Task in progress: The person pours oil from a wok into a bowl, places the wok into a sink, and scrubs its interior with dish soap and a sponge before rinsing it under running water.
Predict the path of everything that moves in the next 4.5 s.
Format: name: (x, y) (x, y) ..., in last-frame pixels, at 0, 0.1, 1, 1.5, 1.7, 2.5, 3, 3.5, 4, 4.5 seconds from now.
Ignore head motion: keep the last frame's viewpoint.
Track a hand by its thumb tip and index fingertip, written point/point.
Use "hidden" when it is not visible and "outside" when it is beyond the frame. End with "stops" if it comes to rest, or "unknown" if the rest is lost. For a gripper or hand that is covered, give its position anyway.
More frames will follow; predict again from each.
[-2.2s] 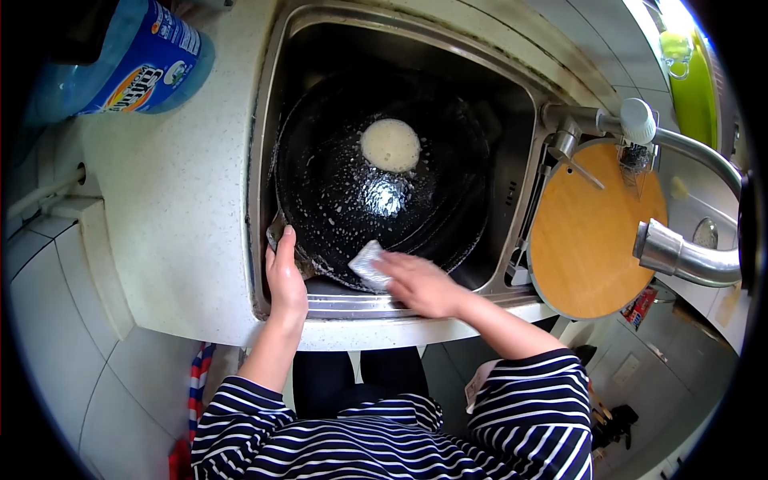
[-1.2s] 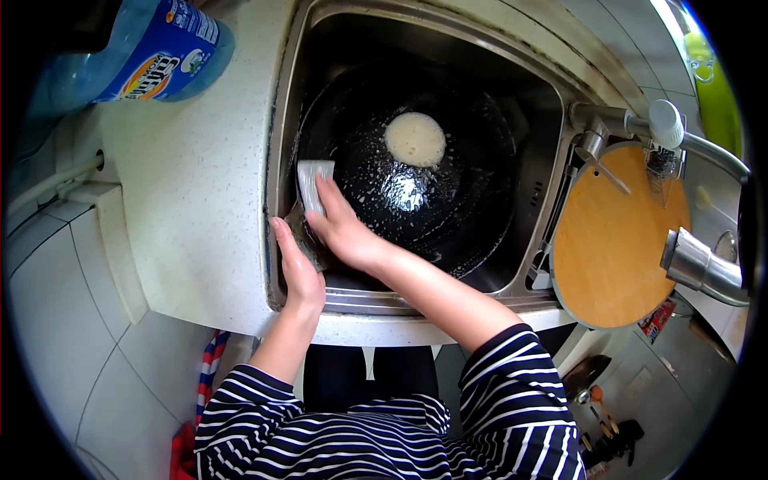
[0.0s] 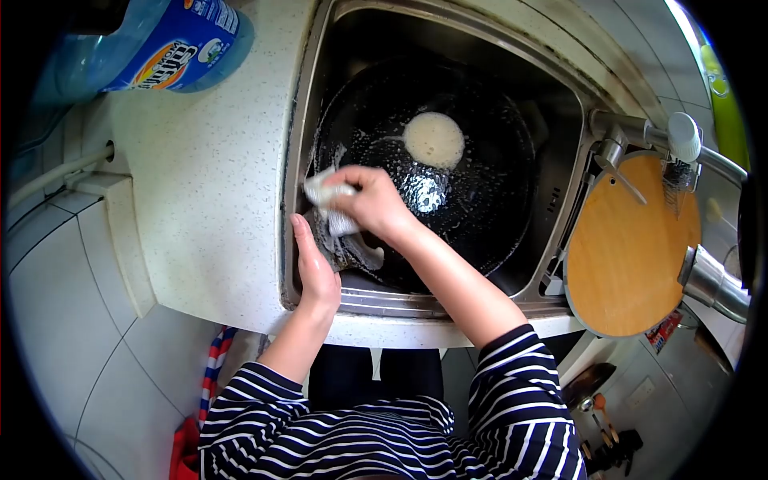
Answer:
silver-grey scouring sponge: (331, 198) (327, 189) (348, 243) (341, 130) (331, 131) (436, 76) (432, 173) (369, 185) (401, 204) (522, 113)
left hand: (288, 218)/(309, 205) (288, 220)/(306, 206) (293, 215)/(327, 206) (315, 223)/(326, 208) (323, 224)/(327, 208) stops
right hand: (326, 202)/(323, 191) (320, 192)/(319, 180) (346, 247)/(338, 230) (335, 128)/(338, 114) (332, 133)/(338, 114) (456, 102)/(438, 67) (432, 195)/(431, 161) (371, 217)/(365, 179) (419, 222)/(410, 192) (514, 138)/(510, 112)

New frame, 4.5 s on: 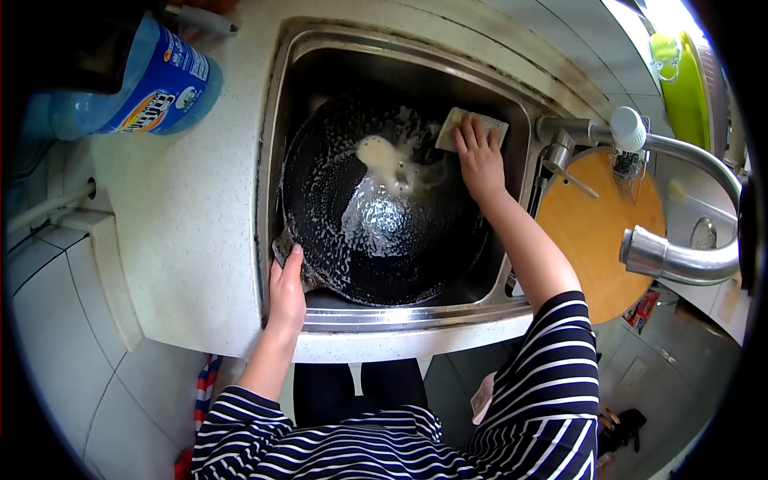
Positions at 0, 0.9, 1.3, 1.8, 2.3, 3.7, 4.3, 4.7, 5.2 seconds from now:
silver-grey scouring sponge: (469, 131) (411, 278) (431, 238) (431, 209) (431, 209) (431, 209) (382, 179) (374, 175) (319, 245)
left hand: (294, 248)/(299, 232) (295, 246)/(302, 230) (296, 246)/(296, 228) (454, 274)/(451, 236) (536, 204)/(548, 201) (484, 177)/(490, 170) (326, 248)/(333, 232) (317, 299)/(277, 269) (296, 249)/(298, 237)
right hand: (466, 154)/(460, 130) (425, 286)/(421, 274) (440, 247)/(433, 235) (599, 202)/(558, 191) (583, 170)/(553, 167) (484, 153)/(470, 168) (382, 181)/(372, 176) (381, 197)/(377, 164) (328, 262)/(318, 229)

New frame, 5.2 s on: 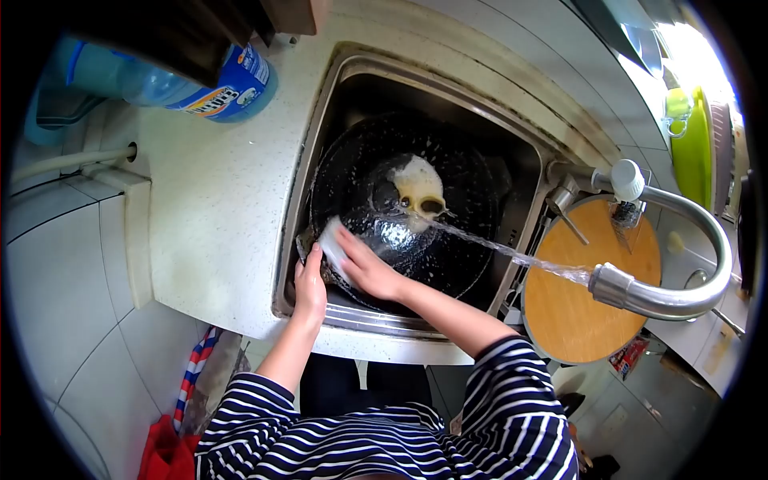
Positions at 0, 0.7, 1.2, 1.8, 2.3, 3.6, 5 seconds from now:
silver-grey scouring sponge: (336, 246) (399, 130) (425, 170) (363, 148) (326, 227) (365, 183) (436, 242)
left hand: (315, 246)/(319, 236) (314, 246)/(320, 240) (315, 246)/(321, 239) (310, 242)/(320, 237) (309, 242)/(320, 235) (284, 243)/(299, 236) (288, 242)/(309, 236)
right hand: (342, 263)/(338, 232) (387, 145)/(407, 120) (409, 187)/(416, 161) (343, 162)/(368, 146) (326, 247)/(334, 220) (351, 198)/(375, 178) (440, 264)/(441, 237)

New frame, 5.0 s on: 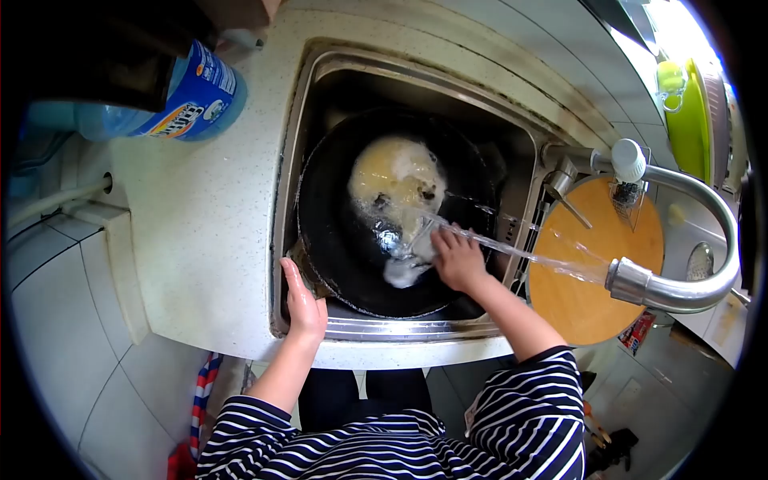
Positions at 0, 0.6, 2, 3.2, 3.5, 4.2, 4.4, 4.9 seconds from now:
silver-grey scouring sponge: (432, 239) (450, 237) (417, 129) (399, 227) (329, 164) (405, 261) (336, 261) (463, 216)
right hand: (439, 261)/(437, 233) (455, 257)/(458, 227) (395, 140)/(425, 119) (395, 245)/(397, 219) (319, 194)/(331, 154) (408, 280)/(412, 254) (342, 285)/(338, 255) (470, 233)/(465, 206)

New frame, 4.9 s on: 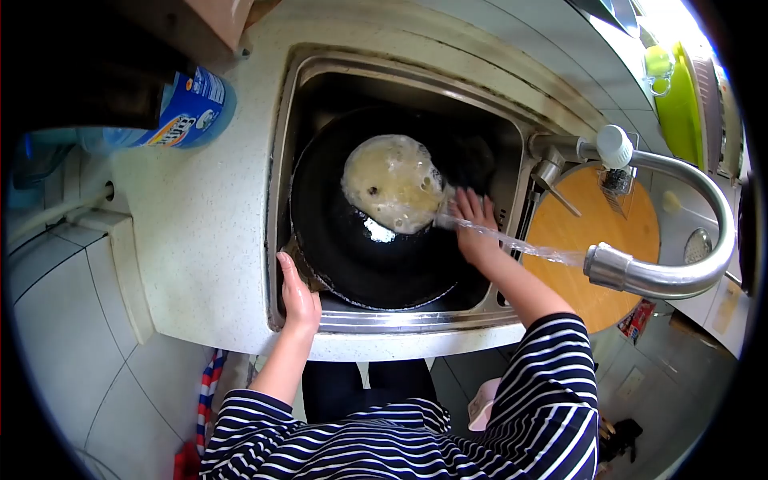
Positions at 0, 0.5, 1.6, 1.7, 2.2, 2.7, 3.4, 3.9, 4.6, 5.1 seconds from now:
silver-grey scouring sponge: (454, 209) (363, 251) (379, 180) (386, 145) (361, 255) (365, 230) (440, 249) (456, 285) (417, 261) (376, 261)
black wok: (386, 209) (386, 211) (386, 208) (387, 208) (387, 208) (389, 207) (394, 212) (401, 215) (369, 200) (354, 210)
left hand: (276, 253)/(299, 242) (276, 255)/(293, 247) (277, 254)/(296, 244) (277, 253)/(293, 246) (278, 254)/(293, 248) (285, 252)/(297, 244) (311, 255)/(316, 247) (325, 269)/(330, 248) (312, 260)/(303, 251) (409, 393)/(368, 330)
right hand: (461, 225)/(455, 199) (367, 272)/(366, 244) (373, 189)/(366, 162) (387, 167)/(370, 143) (369, 280)/(364, 252) (366, 251)/(364, 222) (450, 241)/(439, 234) (468, 272)/(455, 266) (411, 256)/(414, 259) (374, 268)/(377, 269)

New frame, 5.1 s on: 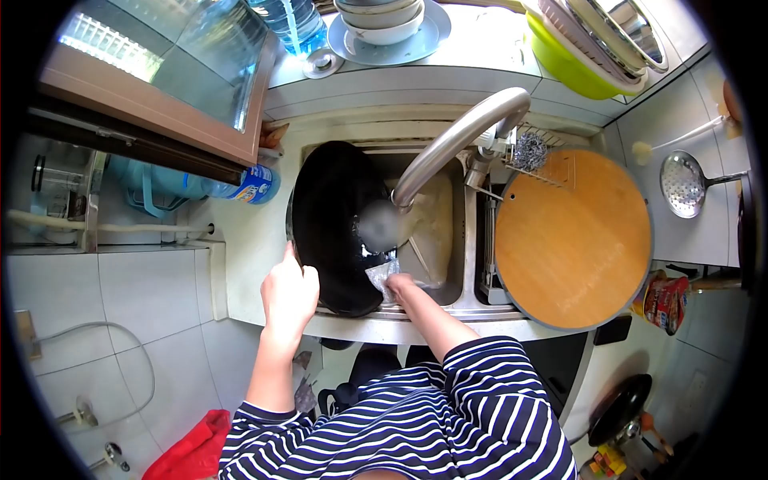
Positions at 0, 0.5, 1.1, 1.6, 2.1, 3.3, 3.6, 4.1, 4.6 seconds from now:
silver-grey scouring sponge: (383, 276) (359, 279) (432, 269) (446, 266) (377, 216) (391, 227) (399, 226) (366, 203) (377, 199)
black wok: (340, 228) (322, 224) (368, 233) (383, 235) stops
left hand: (303, 268)/(294, 242) (299, 293)/(276, 257) (311, 277)/(311, 272) (326, 273)/(332, 270) (323, 280)/(312, 267) (360, 245)/(355, 228) (329, 270)/(324, 252) (328, 267)/(332, 262) (325, 264)/(329, 258)
right hand: (380, 281)/(385, 283) (355, 282)/(357, 281) (428, 275)/(431, 266) (442, 267)/(445, 256) (382, 206)/(376, 208) (390, 220)/(393, 211) (386, 248)/(388, 226) (356, 221)/(359, 199) (359, 218)/(365, 196)

